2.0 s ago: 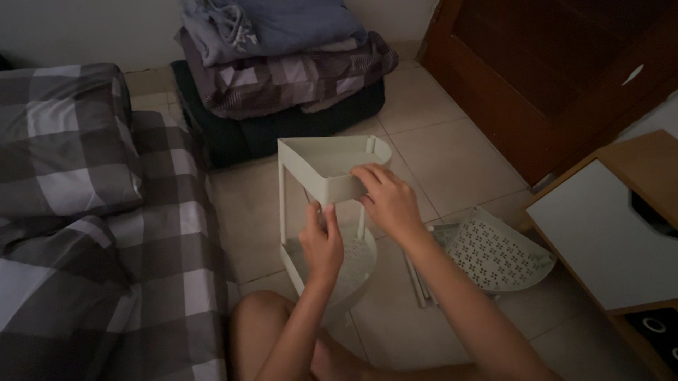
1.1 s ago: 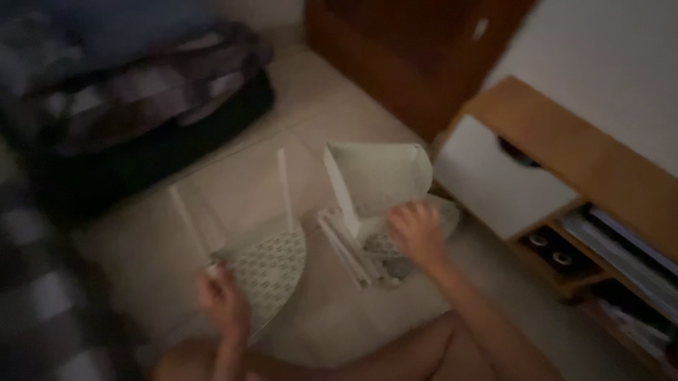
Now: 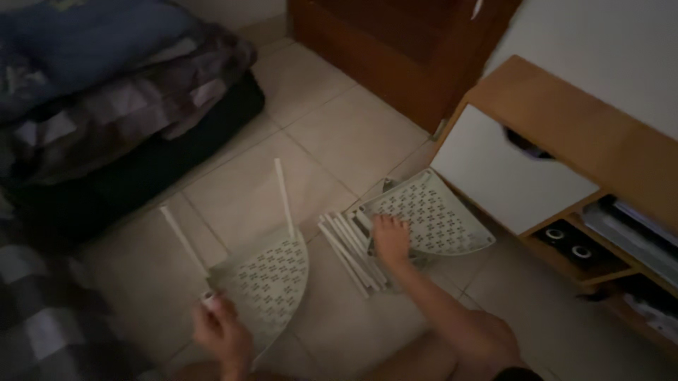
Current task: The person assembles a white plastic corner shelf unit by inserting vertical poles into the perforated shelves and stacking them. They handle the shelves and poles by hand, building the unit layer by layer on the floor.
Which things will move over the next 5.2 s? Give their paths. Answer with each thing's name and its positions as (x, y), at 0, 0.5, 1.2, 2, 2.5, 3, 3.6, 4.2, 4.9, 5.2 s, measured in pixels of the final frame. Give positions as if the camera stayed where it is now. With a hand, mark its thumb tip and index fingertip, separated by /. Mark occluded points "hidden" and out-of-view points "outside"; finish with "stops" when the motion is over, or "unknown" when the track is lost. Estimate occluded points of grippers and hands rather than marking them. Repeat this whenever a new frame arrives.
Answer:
white perforated corner shelf: (263, 286) (288, 269) (265, 286) (269, 276) (287, 285) (272, 288) (272, 288) stops
white plastic pole: (211, 305) (262, 274) (289, 278) (312, 252) (347, 215) (337, 278) (334, 249) (325, 255) (337, 258) (337, 258)
left hand: (216, 300)/(224, 298) (264, 287)/(244, 260) (307, 343)/(282, 326) (311, 329)/(290, 309) (299, 343)/(267, 319) (288, 339)/(259, 336) (288, 339)/(263, 338) (288, 336)/(262, 329) (291, 341)/(275, 334) (303, 350)/(289, 332)
right hand: (374, 231)/(377, 219) (274, 302)/(265, 286) (269, 278)/(281, 288) (302, 234)/(306, 263) (346, 207)/(350, 235) (342, 298)/(348, 282) (345, 262)/(344, 242) (326, 279)/(327, 262) (329, 271)/(333, 258) (307, 297)/(315, 283)

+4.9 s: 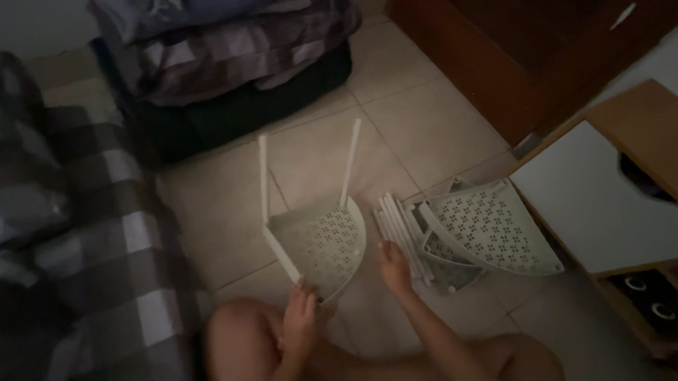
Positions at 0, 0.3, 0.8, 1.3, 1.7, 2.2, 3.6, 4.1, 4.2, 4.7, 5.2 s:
white perforated corner shelf: (320, 247) (317, 247) (334, 279) (322, 267) (275, 271) (282, 283) (288, 281) (292, 273) (292, 272) (294, 271) (323, 249)
white plastic pole: (264, 180) (264, 180) (264, 180) (264, 180) (329, 234) (332, 236) (369, 224) (372, 230) stops
left hand: (330, 305)/(318, 293) (339, 316)/(330, 296) (302, 292)/(282, 243) (325, 292)/(303, 274) (334, 303)/(314, 286) (342, 305)/(321, 297) (325, 307)/(306, 310) (337, 302)/(319, 307) (342, 300)/(326, 299) (365, 320)/(355, 300) (299, 295)/(253, 247)
right hand: (377, 251)/(383, 240) (352, 269)/(360, 258) (375, 283)/(366, 262) (360, 250)/(354, 242) (317, 228)/(326, 243) (333, 224)/(343, 249) (382, 251)/(381, 234) (377, 262)/(376, 248) (365, 255)/(367, 245) (294, 285)/(293, 277) (350, 255)/(346, 250)

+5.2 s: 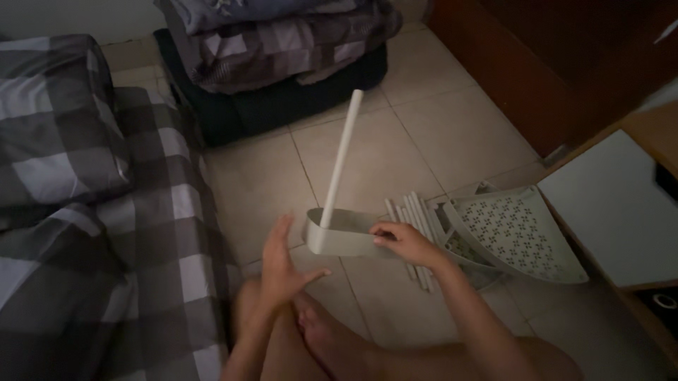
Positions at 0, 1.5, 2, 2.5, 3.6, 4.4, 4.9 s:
white perforated corner shelf: (350, 233) (344, 258) (330, 253) (357, 274) (363, 253) (348, 240) (307, 226)
white plastic pole: (341, 159) (383, 199) (398, 203) (393, 194) (450, 170) (393, 203) (387, 213)
left hand: (326, 271)/(290, 220) (364, 292)/(356, 274) (357, 292)/(359, 277) (368, 305)/(360, 281) (349, 275)/(323, 261) (339, 263)/(311, 249) (297, 251)/(268, 242)
right hand: (376, 242)/(371, 237) (371, 211)/(377, 238) (386, 213)/(389, 240) (390, 204)/(391, 238) (417, 209)/(421, 217) (379, 239)/(379, 238) (392, 241)/(395, 234)

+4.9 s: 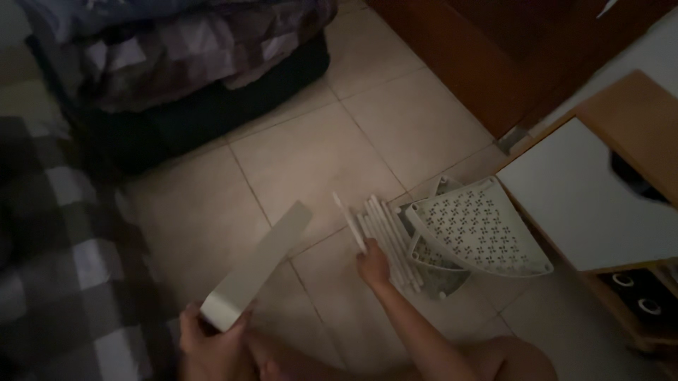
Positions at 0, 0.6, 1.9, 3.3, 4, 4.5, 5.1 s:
white perforated corner shelf: (256, 267) (290, 263) (308, 251) (310, 259) (312, 259) (308, 252) (301, 253)
white plastic pole: hidden hidden hidden hidden hidden (368, 305) (411, 361)
white plastic pole: (360, 236) (360, 236) (369, 265) (356, 210) (327, 253) stops
white plastic pole: (351, 222) (376, 222) (375, 234) stops
left hand: (248, 301)/(211, 297) (319, 324)/(321, 299) (341, 311)/(336, 283) (340, 318)/(338, 291) (340, 317)/(338, 291) (350, 305)/(340, 282) (358, 286)/(342, 270)
right hand: (361, 251)/(363, 242) (383, 265)/(383, 241) (375, 279)/(375, 266) (348, 207)/(349, 202) (355, 225)/(363, 207) (378, 281)/(381, 271) (379, 271)/(383, 260)

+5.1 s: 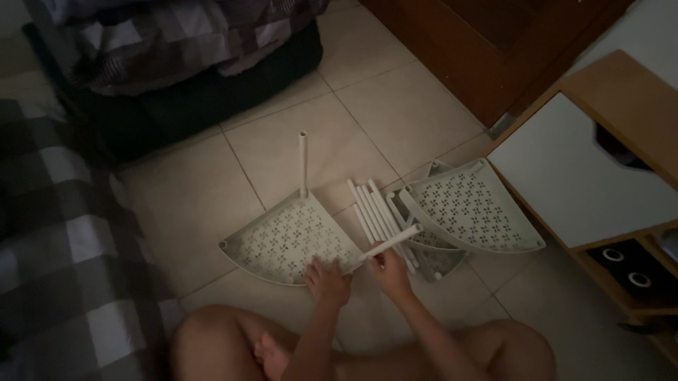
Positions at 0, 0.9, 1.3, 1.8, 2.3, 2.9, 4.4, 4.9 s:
white perforated corner shelf: (293, 243) (291, 240) (294, 236) (288, 225) (291, 234) (298, 235) (301, 222) (304, 223)
white plastic pole: (390, 242) (373, 241) (377, 225) (283, 142) stops
white plastic pole: (363, 212) (363, 212) (363, 212) (366, 222) (370, 258) (392, 237) (356, 258) (356, 258)
left hand: (350, 275)/(335, 260) (350, 271)/(333, 257) (326, 277)/(316, 252) (251, 282)/(250, 282) (325, 273)/(324, 269) (310, 276)/(318, 273) (308, 267)/(320, 260) (309, 266)/(319, 262)
right hand: (370, 256)/(374, 246) (363, 255)/(368, 251) (368, 246)/(370, 240) (378, 252)/(380, 249) (367, 276)/(376, 255) (365, 251)/(370, 244) (377, 278)/(383, 256) (486, 240)/(481, 244)

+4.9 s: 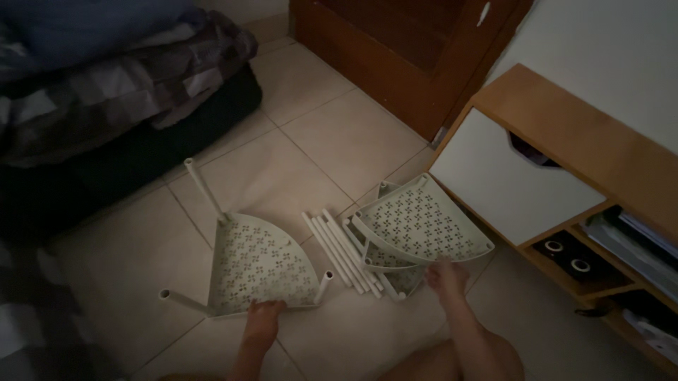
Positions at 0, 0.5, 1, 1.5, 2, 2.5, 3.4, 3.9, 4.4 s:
white perforated corner shelf: (422, 222) (415, 210) (384, 184) (268, 237) (257, 232) (256, 234) (259, 233) (260, 235) (264, 237)
white perforated corner shelf: (260, 267) (258, 278) (265, 283) (256, 342) stops
left hand: (273, 310)/(284, 303) (273, 318)/(281, 313) (248, 320)/(256, 310) (205, 312)/(209, 300) (192, 302)/(191, 273) (208, 306)/(204, 279) (153, 227)/(172, 217) (164, 196)/(197, 191) (180, 196)/(198, 198)
right hand: (440, 253)/(437, 258) (445, 239)/(439, 242) (436, 212)/(431, 213) (338, 214)/(338, 218) (321, 197)/(321, 201) (317, 204)/(319, 201) (318, 203)/(316, 202) (320, 207)/(324, 199) (325, 212)/(330, 198)

